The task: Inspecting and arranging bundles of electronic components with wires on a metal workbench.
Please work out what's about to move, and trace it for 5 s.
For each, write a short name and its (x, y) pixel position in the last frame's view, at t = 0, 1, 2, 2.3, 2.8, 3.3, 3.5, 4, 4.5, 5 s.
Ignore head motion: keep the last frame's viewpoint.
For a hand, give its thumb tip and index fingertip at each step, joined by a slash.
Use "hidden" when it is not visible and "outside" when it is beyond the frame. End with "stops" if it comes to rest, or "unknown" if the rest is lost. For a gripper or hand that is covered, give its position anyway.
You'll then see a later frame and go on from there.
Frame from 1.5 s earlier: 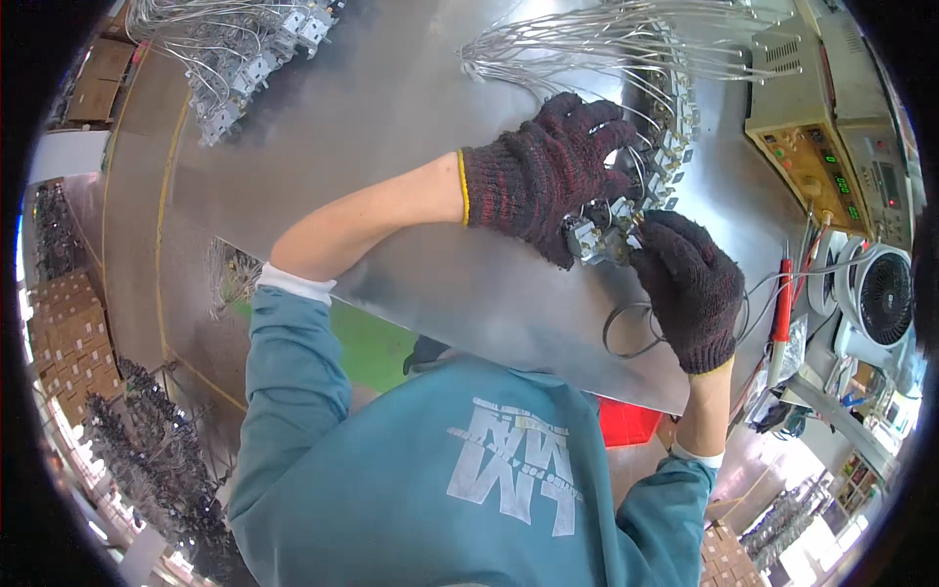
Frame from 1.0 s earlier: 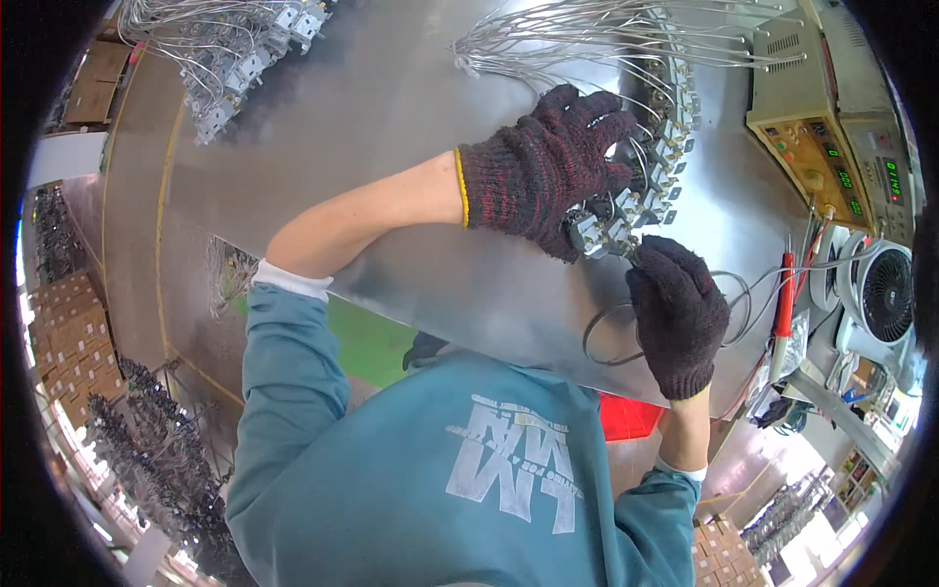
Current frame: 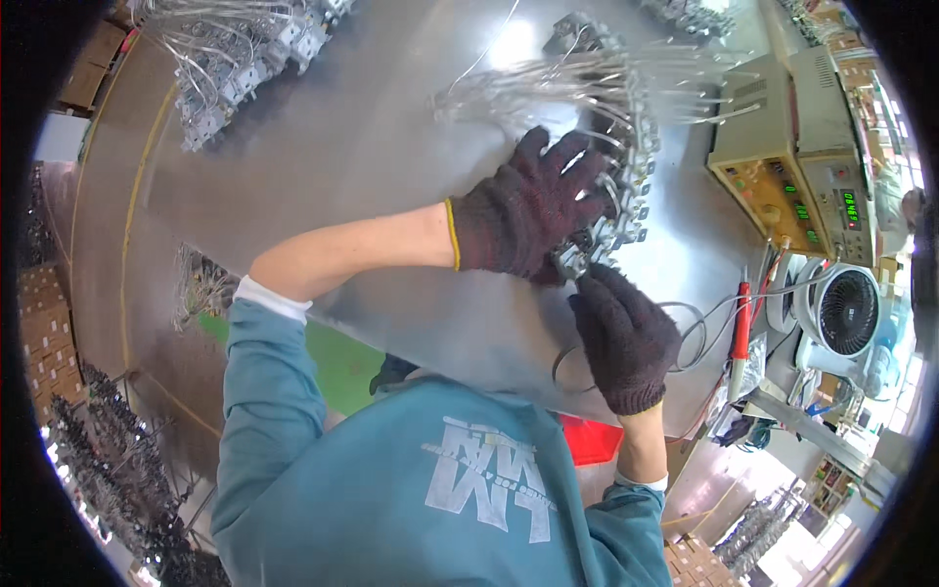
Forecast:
bundle of metal components with wires: (616, 154) (592, 206) (546, 269) (565, 248) (668, 39) outside stops
bundle of metal components with wires: (235, 62) (235, 62) (235, 62) (235, 62) (235, 62) (235, 62) (235, 62) (235, 62) (235, 62) (257, 19)
black test clip with cable: (590, 279) hidden hidden (707, 275) stops
left hand: (558, 268)/(602, 200) (562, 174)/(593, 132) (572, 193)/(590, 174) (576, 149)/(612, 136) (491, 49)/(493, 31) (486, 56)/(492, 49) (469, 65)/(473, 53) (454, 99)/(457, 90) outside outside
right hand: (582, 311)/(587, 284) (652, 212)/(672, 165) (555, 179)/(545, 154) (678, 95)/(656, 84) (767, 3)/outside (583, 119)/(578, 91) (538, 133)/(534, 125) (511, 136)/(504, 128) (527, 130)/(522, 123) (522, 128)/(517, 119)

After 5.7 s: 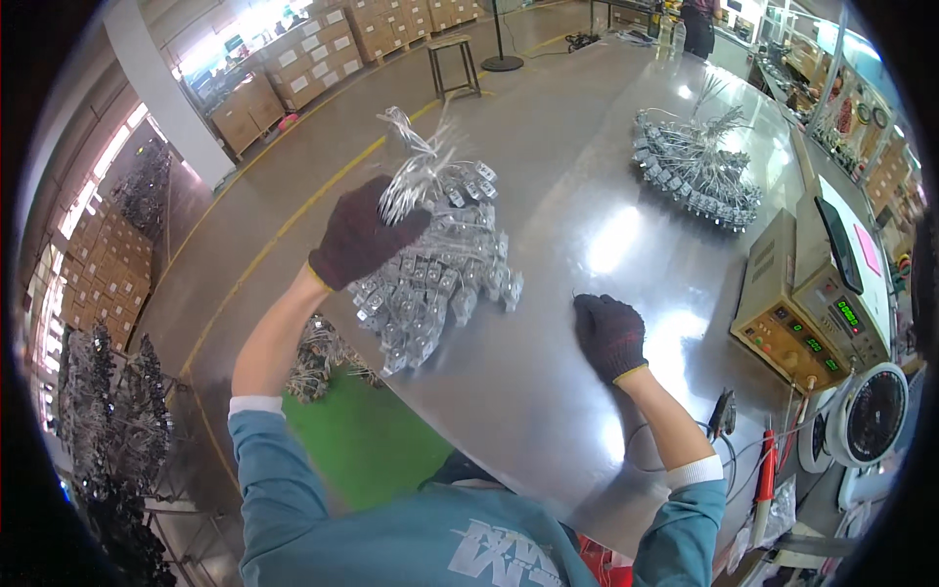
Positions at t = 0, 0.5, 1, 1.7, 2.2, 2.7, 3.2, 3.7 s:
bundle of metal components with wires: hidden hidden hidden (639, 339) (629, 334) (632, 341) (633, 337) (623, 355)
bundle of metal components with wires: (428, 264) (474, 329) (514, 359) (395, 353) (364, 330) (373, 273) (396, 260) (389, 263)
left hand: (422, 217)/(400, 199) (463, 320)/(462, 270) (519, 358)/(529, 295) (364, 277)/(366, 270) (249, 219)/(261, 208) (324, 144)/(319, 154) (365, 170)/(356, 171) (332, 198)/(315, 186)
right hand: (586, 309)/(583, 305) (513, 335)/(521, 285) (489, 365)/(502, 325) (677, 263)/(672, 256) (653, 277)/(655, 264) (658, 285)/(659, 271) (652, 293)/(659, 274) (601, 315)/(605, 289)

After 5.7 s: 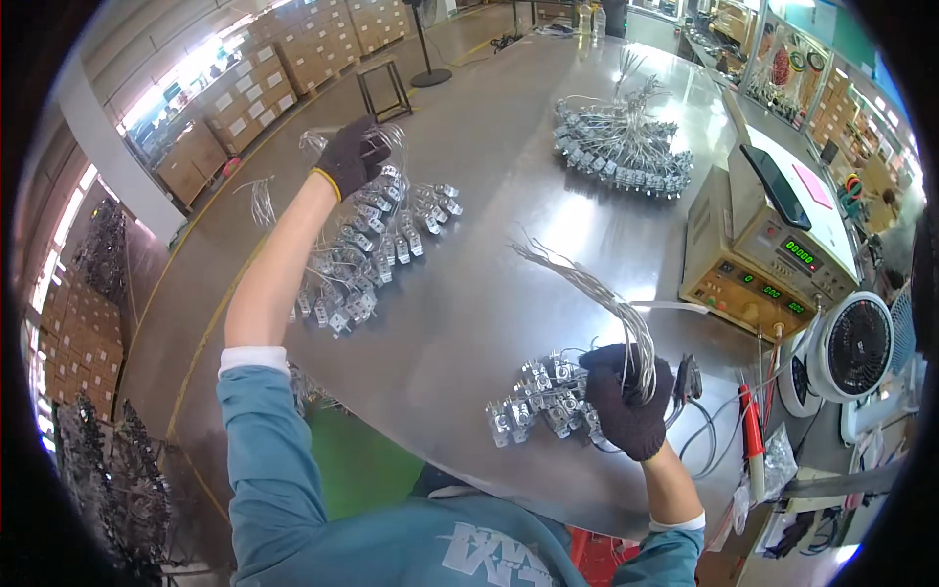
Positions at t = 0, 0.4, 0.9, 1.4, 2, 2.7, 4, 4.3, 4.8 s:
bundle of metal components with wires: (575, 389) (533, 385) (462, 385) (513, 269) (535, 293) (536, 311) (538, 327) (533, 330) (525, 348)
bundle of metal components with wires: (411, 217) (391, 230) stops
left hand: (360, 130)/(365, 135) (384, 173)/(383, 145) (515, 302)/(523, 268) (444, 324)/(456, 291) (457, 288)/(458, 251) (443, 316)/(441, 282) (462, 240)/(467, 217) stops
right hand: (587, 367)/(579, 361) (512, 415)/(502, 388) (445, 437)/(433, 427) (452, 345)/(461, 330) (436, 373)/(444, 331) (592, 325)/(612, 277) (584, 341)/(581, 326) (591, 280)/(605, 240) (588, 326)/(599, 295)

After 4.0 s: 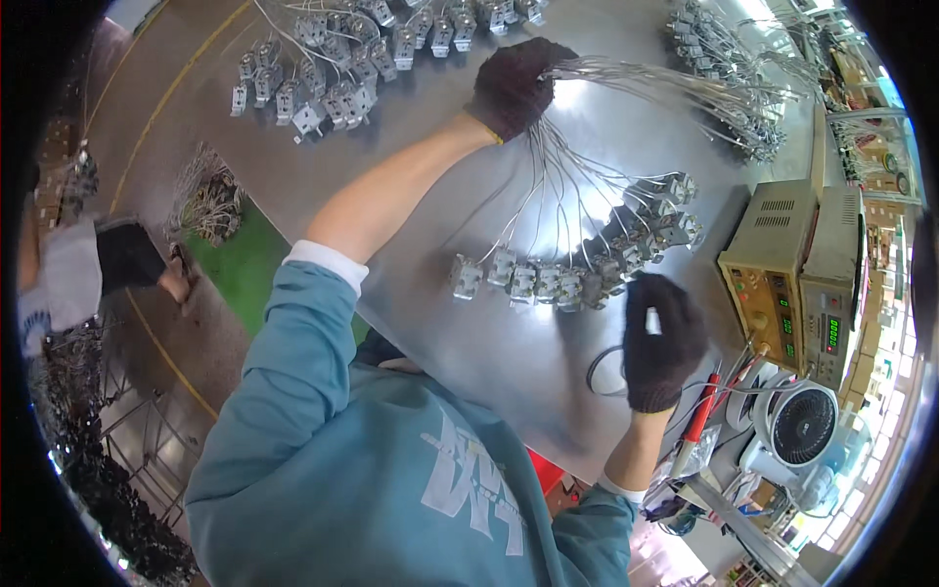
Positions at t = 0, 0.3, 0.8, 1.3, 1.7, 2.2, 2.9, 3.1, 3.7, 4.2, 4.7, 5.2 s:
bundle of metal components with wires: (587, 227) (587, 234) (568, 248) (564, 247) (565, 244) (550, 239) (513, 227) (511, 234) (550, 256) (558, 260) (559, 260) (556, 268)
black test clip with cable: (678, 356) (678, 356) (678, 356) (678, 356) (678, 356) (678, 356) (678, 356) (678, 356) (678, 356) (678, 356) (677, 348) (688, 335)
left hand: (550, 78)/(573, 57) (553, 75)/(575, 54) (557, 83)/(580, 61) (559, 85)/(594, 64) (560, 79)/(597, 59) (538, 92)/(560, 39) (489, 139)/(505, 91) (517, 187)/(560, 174) (576, 234)/(613, 233) (569, 237)/(603, 241) (567, 227)/(602, 238) (570, 225)/(606, 235)
right hand: (643, 290)/(652, 275) (684, 231)/(723, 207) (652, 273)/(679, 249) (647, 284)/(663, 259) (667, 273)/(670, 247) (651, 212)/(657, 191) (638, 217)/(644, 198) (637, 218)/(643, 199) (661, 258)/(663, 240) (688, 329)/(708, 316) (670, 355)/(688, 350) (684, 346)/(703, 332)

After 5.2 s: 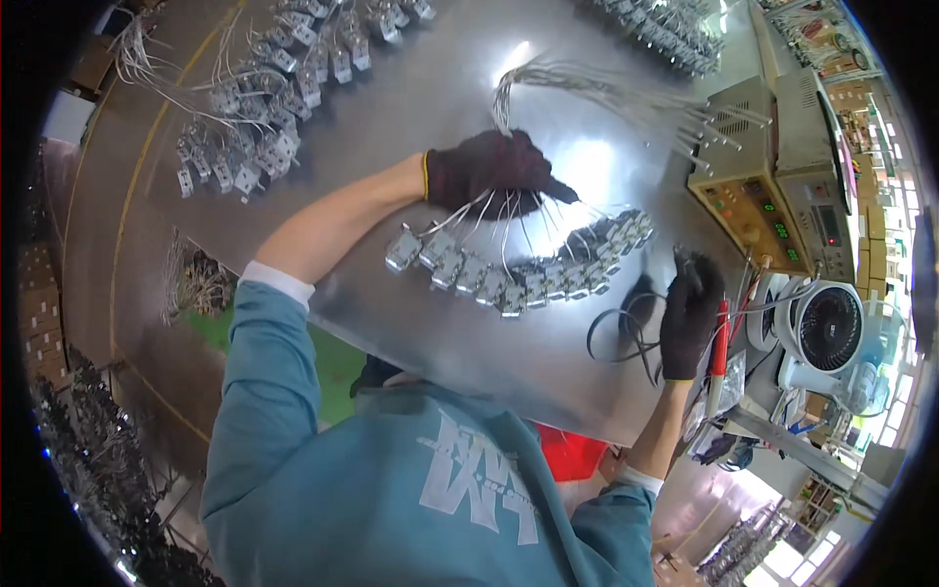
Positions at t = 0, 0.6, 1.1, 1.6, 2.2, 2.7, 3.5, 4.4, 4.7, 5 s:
black test clip with cable: (685, 269) (675, 233) (676, 238) (666, 249) (664, 244) (664, 246) (657, 237) (664, 235) (659, 237) (656, 236)
left hand: (529, 196)/(567, 195) (536, 191)/(572, 191) (537, 192)/(575, 192) (535, 191)/(575, 191) (535, 194)/(587, 193) (539, 192)/(576, 190) stops
right hand: (685, 281)/(700, 260) (671, 242)/(677, 225) (672, 247)/(678, 225) (659, 255)/(666, 232) (660, 252)/(664, 228) (662, 252)/(662, 228) (660, 251)/(656, 231) (655, 246)/(657, 225) (662, 252)/(658, 227) (664, 253)/(656, 228)

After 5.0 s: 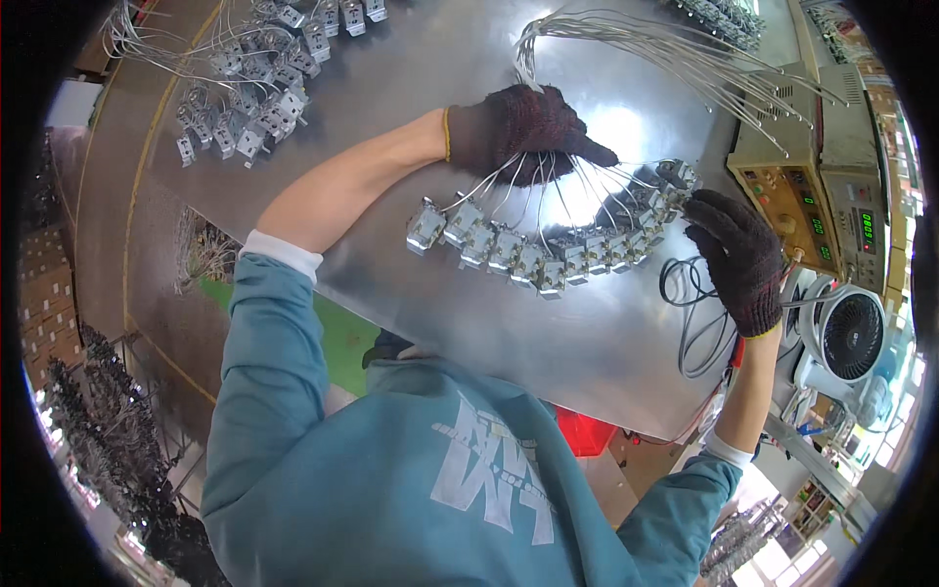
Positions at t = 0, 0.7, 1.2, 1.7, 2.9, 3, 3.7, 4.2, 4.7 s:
bundle of metal components with wires: (558, 220) (538, 220) (553, 203) (565, 216) (558, 221) (556, 218) (552, 219) stops
black test clip with cable: (694, 217) (684, 209) (694, 204) (688, 220) (688, 242) (688, 244) (702, 257) (668, 215) (670, 215)
left hand: (559, 158)/(605, 156) (543, 159)/(596, 154) (546, 146)/(603, 141) (564, 146)/(615, 145) (559, 164)/(583, 156) (557, 171)/(596, 165) (544, 161)/(601, 154) (560, 160)/(582, 151) (560, 166)/(597, 157)
right hand: (700, 236)/(694, 209) (690, 236)/(683, 211) (696, 229)/(694, 204) (694, 226)/(695, 203) (664, 159)/(659, 120) (714, 188)/(723, 163) (699, 254)/(702, 236) (678, 234)/(679, 206) (682, 234)/(680, 208)

